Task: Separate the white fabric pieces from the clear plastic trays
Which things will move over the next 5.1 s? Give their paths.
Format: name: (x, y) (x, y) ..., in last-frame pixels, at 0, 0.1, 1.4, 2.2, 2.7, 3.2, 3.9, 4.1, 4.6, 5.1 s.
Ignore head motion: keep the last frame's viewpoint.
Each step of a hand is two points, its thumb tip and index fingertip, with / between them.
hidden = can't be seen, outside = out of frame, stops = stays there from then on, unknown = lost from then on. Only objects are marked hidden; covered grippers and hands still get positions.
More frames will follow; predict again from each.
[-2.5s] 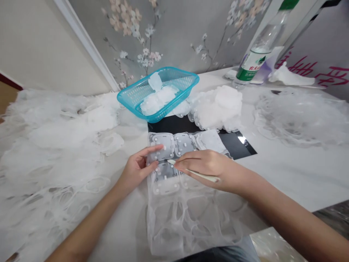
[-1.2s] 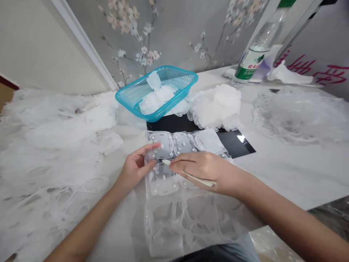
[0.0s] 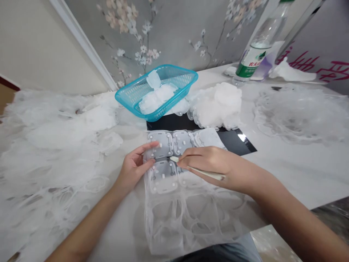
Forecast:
white craft knife: (197, 169) (198, 169) (196, 171) (179, 154) (204, 119) (181, 142) (182, 150) (195, 139) (186, 147) (189, 150)
translucent molded plastic sheet: (190, 189) (189, 189) (189, 190) (190, 191) (187, 182) (188, 192) (188, 193) (186, 191) (187, 195) (188, 199)
left hand: (157, 159)/(157, 144) (157, 159)/(157, 145) (160, 159)/(156, 141) (162, 162)/(159, 145) (161, 156)/(156, 144) (154, 165)/(158, 158) (151, 153)/(145, 173) (140, 148)/(138, 165) (151, 166)/(141, 175) (155, 165)/(141, 181)
right hand: (189, 169)/(180, 176) (189, 169)/(180, 175) (186, 167)/(182, 171) (170, 164)/(160, 156) (190, 112)/(187, 118) (170, 152)/(164, 150) (165, 156)/(168, 157) (180, 135)/(180, 139) (169, 153)/(172, 150) (169, 153)/(169, 157)

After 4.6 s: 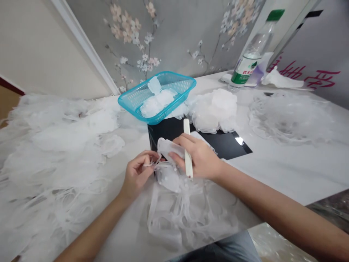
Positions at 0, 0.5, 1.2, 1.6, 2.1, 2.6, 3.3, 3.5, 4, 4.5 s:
white craft knife: (188, 148) (190, 150) (192, 158) (202, 174) (214, 161) (215, 169) (204, 179) (194, 194) (177, 197) (175, 190)
left hand: (154, 166)/(144, 175) (158, 164)/(144, 181) (159, 171)/(148, 167) (157, 164)/(148, 167) (158, 164)/(154, 152) (157, 169)/(157, 149) (158, 173)/(162, 153) (159, 175)/(164, 155) (162, 177)/(168, 158) (159, 171)/(155, 161)
right hand: (172, 153)/(174, 150) (172, 153)/(171, 157) (172, 154)/(173, 157) (197, 185)/(168, 168) (182, 148)/(178, 143) (174, 162)/(168, 161) (173, 172)/(165, 171) (173, 174)/(164, 173) (164, 173)/(163, 174) (169, 167)/(163, 164)

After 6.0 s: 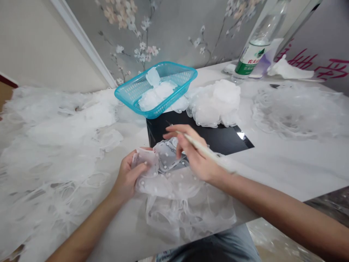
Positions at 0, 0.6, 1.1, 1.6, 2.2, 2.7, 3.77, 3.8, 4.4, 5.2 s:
white craft knife: (202, 148) (195, 149) (196, 151) (199, 163) (205, 170) (191, 176) (231, 110) (227, 113) (180, 147) (210, 130)
left hand: (149, 166)/(150, 155) (151, 172)/(149, 164) (149, 159)/(146, 156) (129, 140)/(123, 141) (150, 162)/(147, 161) (153, 162)/(151, 152) (155, 158)/(143, 141) (155, 159)/(144, 141) (159, 162)/(148, 132) (160, 154)/(161, 145)
right hand: (179, 134)/(169, 130) (164, 148)/(173, 145) (168, 146)/(175, 142) (166, 149)/(173, 161) (175, 143)/(169, 139) (164, 161)/(159, 160) (215, 103)/(223, 102) (210, 106)/(217, 105) (168, 150)/(175, 146) (173, 138)/(173, 136)

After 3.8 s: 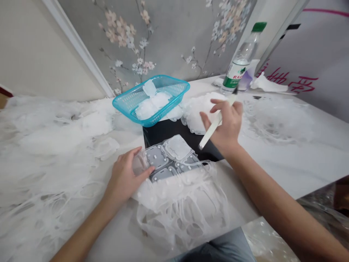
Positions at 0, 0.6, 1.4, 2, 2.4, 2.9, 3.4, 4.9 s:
white craft knife: (216, 122) (176, 154) (202, 138) (197, 159) (191, 164) (186, 178) (193, 168) (189, 175)
left hand: (151, 166)/(141, 149) (155, 170)/(146, 141) (157, 161)/(158, 152) (160, 164)/(158, 152) (160, 165)/(159, 152) (160, 167)/(161, 154) (158, 166)/(159, 152) (159, 165)/(159, 151)
right hand: (202, 116)/(208, 115) (165, 157)/(171, 153) (169, 145)/(169, 144) (168, 163)/(166, 166) (166, 165)/(163, 170) (166, 171)/(163, 173) (168, 164)/(167, 168) (170, 174)/(172, 169)

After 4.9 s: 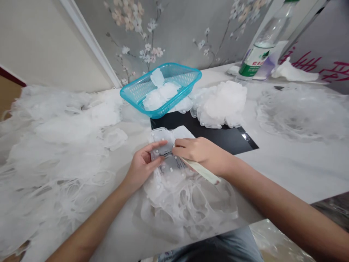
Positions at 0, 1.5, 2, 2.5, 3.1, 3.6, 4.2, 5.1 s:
white craft knife: (198, 168) (204, 161) (185, 169) (186, 161) (182, 169) (200, 147) (182, 168) (183, 165)
translucent molded plastic sheet: (185, 185) (184, 187) (183, 188) (183, 188) (183, 189) (184, 184) (182, 195) (182, 194)
left hand: (168, 157)/(167, 142) (164, 153)/(162, 143) (166, 161)/(161, 144) (167, 158)/(157, 139) (162, 160)/(156, 147) (160, 160)/(158, 148) (163, 158)/(160, 182) (163, 156)/(163, 166)
right hand: (178, 166)/(181, 162) (182, 142)/(169, 136) (171, 160)/(160, 150) (177, 145)/(172, 143) (172, 156)/(167, 153) (193, 124)/(188, 126) (167, 156)/(168, 154) (168, 158)/(167, 152)

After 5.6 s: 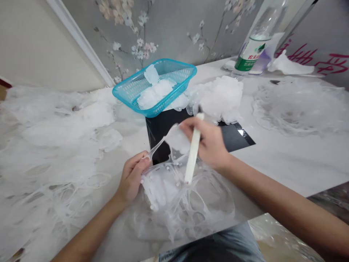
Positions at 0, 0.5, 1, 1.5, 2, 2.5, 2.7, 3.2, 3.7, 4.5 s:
white craft knife: (194, 147) (245, 113) (228, 121) (171, 182) (171, 180) (173, 175) (200, 150) (182, 142) (196, 135) (239, 137)
translucent molded plastic sheet: (180, 189) (168, 183) (166, 188) (162, 188) (165, 188) (165, 187) (165, 182) (166, 181) (171, 175) (176, 173)
white square piece: (179, 140) (226, 107) (224, 96) hidden hidden hidden hidden hidden hidden hidden
left hand: (148, 158)/(142, 173) (121, 150)/(117, 160) (132, 146)/(131, 145) (131, 146)/(130, 145) (131, 145)/(125, 141) (134, 144)/(128, 141) (131, 143)/(121, 138) (146, 152)/(144, 144) (167, 148)/(168, 147) (170, 145)/(165, 141)
right hand: (185, 127)/(182, 131) (234, 96)/(228, 105) (223, 98)/(216, 94) (157, 176)/(159, 163) (158, 180)/(160, 160) (173, 163)/(164, 155) (194, 133)/(192, 132) (178, 140)/(183, 135) (192, 127)/(199, 129) (225, 108)/(219, 95)

